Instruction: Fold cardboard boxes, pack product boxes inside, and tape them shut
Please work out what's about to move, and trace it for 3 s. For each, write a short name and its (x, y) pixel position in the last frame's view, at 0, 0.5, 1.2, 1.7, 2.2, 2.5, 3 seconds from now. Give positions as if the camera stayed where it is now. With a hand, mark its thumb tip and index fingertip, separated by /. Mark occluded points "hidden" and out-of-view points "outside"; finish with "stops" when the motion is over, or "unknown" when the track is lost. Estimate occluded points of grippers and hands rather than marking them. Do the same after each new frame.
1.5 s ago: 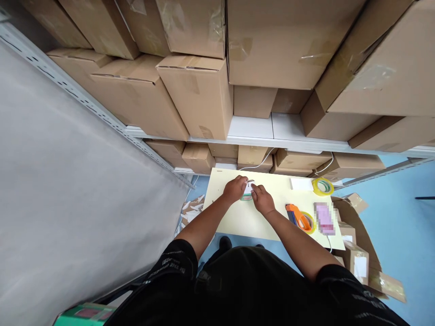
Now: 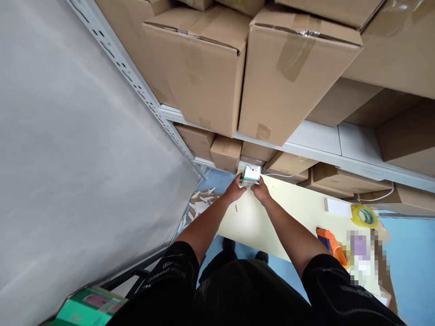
left hand: (247, 188)/(243, 174) (230, 218)/(228, 212) outside outside outside unknown
right hand: (253, 188)/(254, 175) (266, 215)/(264, 206) (233, 262)/(229, 250) outside outside unknown

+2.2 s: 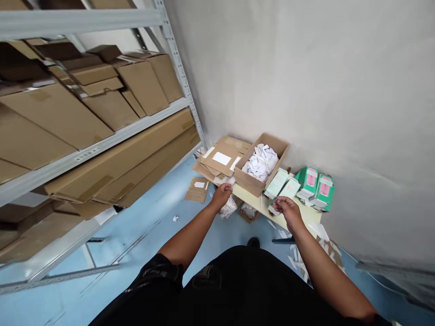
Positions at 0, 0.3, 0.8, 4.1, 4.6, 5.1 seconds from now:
brown cardboard box with white labels: (221, 159) (221, 159) (218, 160) outside outside outside
left hand: (232, 190)/(232, 187) (215, 177)/(214, 174) (202, 160)/(201, 157) unknown
right hand: (277, 200)/(277, 199) (256, 176)/(254, 175) (228, 155)/(228, 155) unknown

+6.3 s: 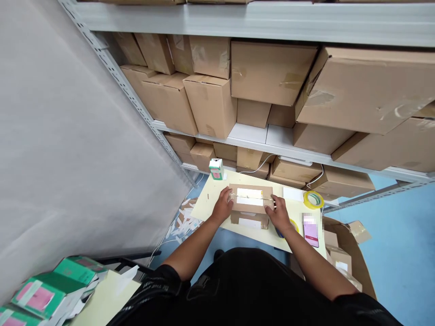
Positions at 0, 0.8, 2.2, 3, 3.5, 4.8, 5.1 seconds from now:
brown cardboard box with white labels: (250, 206) (246, 210) (242, 206) (236, 212) stops
orange and blue tape dispenser: (288, 227) (288, 227) (278, 212) (247, 199) stops
left hand: (231, 201)/(232, 192) (230, 202)/(232, 196) (230, 201)/(236, 202) (236, 190)/(234, 195) (233, 195)/(233, 197) (222, 196)/(222, 198) (223, 202)/(222, 199)
right hand: (267, 206)/(270, 196) (261, 213)/(261, 203) (285, 207)/(283, 216) (247, 196)/(256, 204) (244, 196)/(252, 203) (241, 194)/(250, 202) (241, 193)/(250, 201)

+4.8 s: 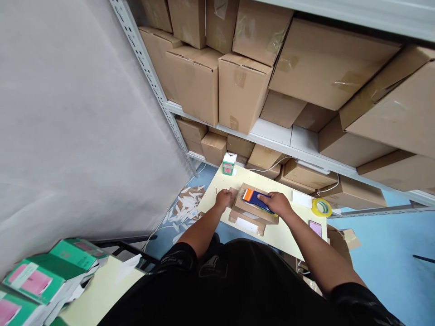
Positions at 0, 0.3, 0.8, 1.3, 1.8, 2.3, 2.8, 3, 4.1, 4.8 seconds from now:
orange and blue tape dispenser: (258, 200) (260, 201) (260, 201) (292, 207) (291, 200) (285, 197) (274, 198) (273, 198) hidden (296, 208)
left hand: (233, 193)/(233, 195) (233, 199)/(232, 196) (247, 210)/(248, 188) (246, 207)/(246, 186) (258, 184)/(258, 185) (260, 185)/(255, 185) (249, 190)/(245, 189) (248, 191)/(244, 190) (257, 187)/(261, 190) (262, 190)/(259, 188)
right hand: (258, 195)/(266, 204) (258, 194)/(266, 203) (256, 195)/(263, 203) (284, 202)/(294, 210) (292, 194)/(297, 203) (285, 192)/(292, 201) (273, 194)/(283, 201) (272, 194)/(282, 201) unknown

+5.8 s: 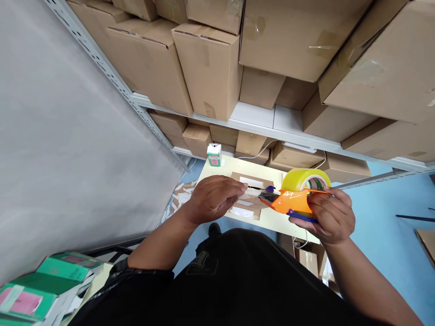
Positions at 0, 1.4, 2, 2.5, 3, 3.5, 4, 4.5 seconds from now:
orange and blue tape dispenser: (296, 196) (256, 185) (256, 188) (256, 186) (258, 187) (281, 192) (293, 195) (287, 204)
left hand: (241, 195)/(245, 196) (215, 179)/(217, 179) (227, 180)/(229, 172) (242, 189)/(242, 176) stops
right hand: (290, 212)/(304, 210) (255, 183)/(266, 189) (254, 185)/(264, 189) (252, 184)/(263, 187) (254, 185)/(264, 187) (277, 187)/(288, 195) (290, 191)/(301, 199) (279, 192)/(284, 196)

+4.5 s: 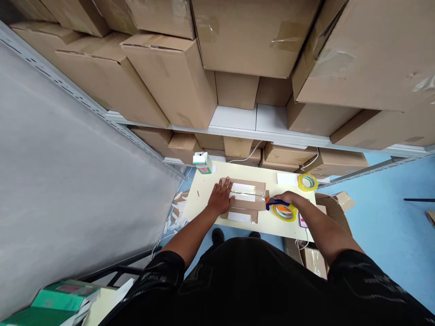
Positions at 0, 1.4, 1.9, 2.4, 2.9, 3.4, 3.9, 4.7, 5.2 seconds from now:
brown cardboard box with white labels: (245, 200) (242, 188) (241, 199) (244, 188) (243, 192) (242, 192) (243, 198) (230, 240) outside
left hand: (233, 196)/(232, 181) (219, 202)/(221, 187) (216, 193)/(221, 193) (224, 198)/(224, 190) (210, 190)/(213, 187) (221, 185)/(221, 189) (226, 214)/(221, 190) (228, 273)/(192, 248) outside
right hand: (272, 195)/(279, 199) (262, 205)/(265, 195) (265, 215)/(263, 202) (261, 207)/(263, 201) (273, 223)/(273, 214) (253, 189)/(264, 186) (267, 195)/(266, 192) (236, 208)/(246, 214) (158, 312)/(181, 293)

